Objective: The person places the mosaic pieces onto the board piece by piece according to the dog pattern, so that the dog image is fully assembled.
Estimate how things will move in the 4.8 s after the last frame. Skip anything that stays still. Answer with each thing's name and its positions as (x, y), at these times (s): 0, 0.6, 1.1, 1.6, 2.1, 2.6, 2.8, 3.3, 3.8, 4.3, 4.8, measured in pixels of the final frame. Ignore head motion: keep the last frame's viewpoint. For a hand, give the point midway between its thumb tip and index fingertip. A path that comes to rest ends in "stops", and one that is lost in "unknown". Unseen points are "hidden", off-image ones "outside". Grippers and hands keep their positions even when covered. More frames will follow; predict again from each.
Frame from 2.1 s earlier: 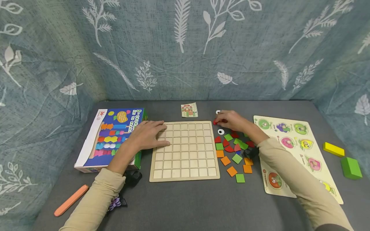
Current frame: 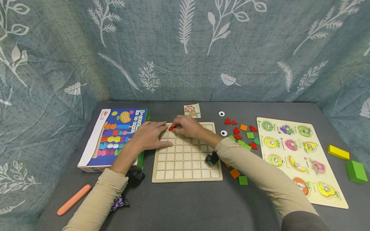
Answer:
orange square tile: (243, 128) (243, 128) (243, 128) (243, 128) (243, 127) (243, 127) (243, 127) (243, 127) (234, 125) (183, 129) (180, 128)
right hand: (166, 129) (166, 129) (166, 131) (200, 121) (233, 127) (235, 128) (235, 128) (234, 129) (224, 126) (177, 128) (172, 128)

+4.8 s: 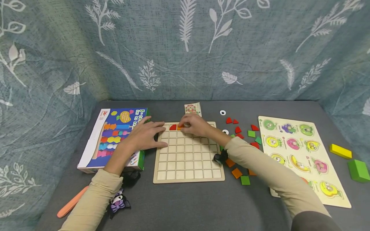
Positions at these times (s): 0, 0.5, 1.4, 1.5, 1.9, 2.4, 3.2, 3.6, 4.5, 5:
red quarter-circle tile: (228, 120) (228, 120) (228, 120) (228, 120) (228, 120) (228, 120) (229, 121) (228, 121) (229, 120) (210, 122)
right hand: (173, 128) (180, 126) (218, 120) (218, 120) (219, 120) (220, 120) (220, 121) (219, 121) (218, 121) (199, 123)

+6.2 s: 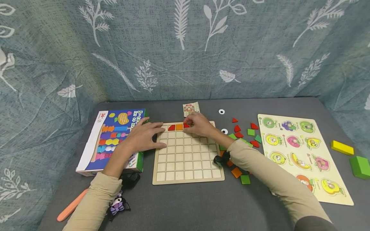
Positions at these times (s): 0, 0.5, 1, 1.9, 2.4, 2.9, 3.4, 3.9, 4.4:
red quarter-circle tile: (254, 126) (254, 126) (254, 126) (254, 126) (254, 126) (253, 126) (225, 122) (182, 132) (174, 134)
right hand: (177, 127) (177, 127) (178, 126) (243, 127) (243, 128) (243, 128) (213, 123) (172, 134) (166, 135)

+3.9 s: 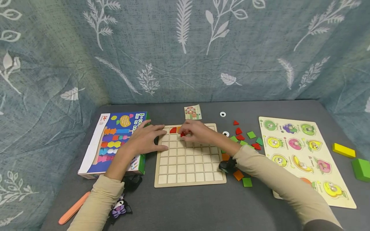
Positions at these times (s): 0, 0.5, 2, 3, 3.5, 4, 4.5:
red quarter-circle tile: (183, 134) (176, 136) (165, 138) stops
right hand: (174, 136) (167, 138) (161, 142) (217, 134) (230, 140) (225, 142) (225, 140)

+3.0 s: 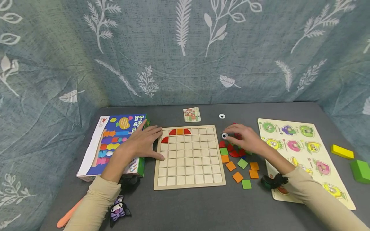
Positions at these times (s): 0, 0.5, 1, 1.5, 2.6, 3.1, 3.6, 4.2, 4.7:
green square tile: (233, 141) (233, 141) (231, 141) (232, 141) (166, 146) stops
right hand: (216, 136) (229, 141) (225, 144) (225, 142) (160, 148) (162, 149) (222, 147) (236, 147) (232, 152)

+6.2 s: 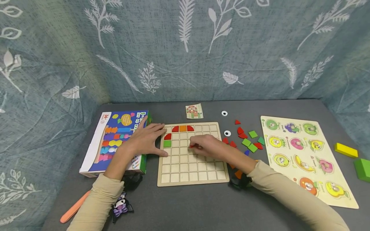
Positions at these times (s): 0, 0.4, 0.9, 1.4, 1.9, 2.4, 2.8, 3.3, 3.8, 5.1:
red quarter-circle tile: (193, 146) (192, 152) (174, 149) (168, 152) stops
round black-and-white eye tile: (227, 133) (227, 133) (227, 133) (227, 133) (227, 133) (227, 133) (227, 133) (227, 133) (227, 133) (209, 130)
right hand: (185, 149) (185, 154) (168, 150) (162, 151) (160, 152) (173, 141) (216, 129) (222, 134) (221, 135) (201, 132)

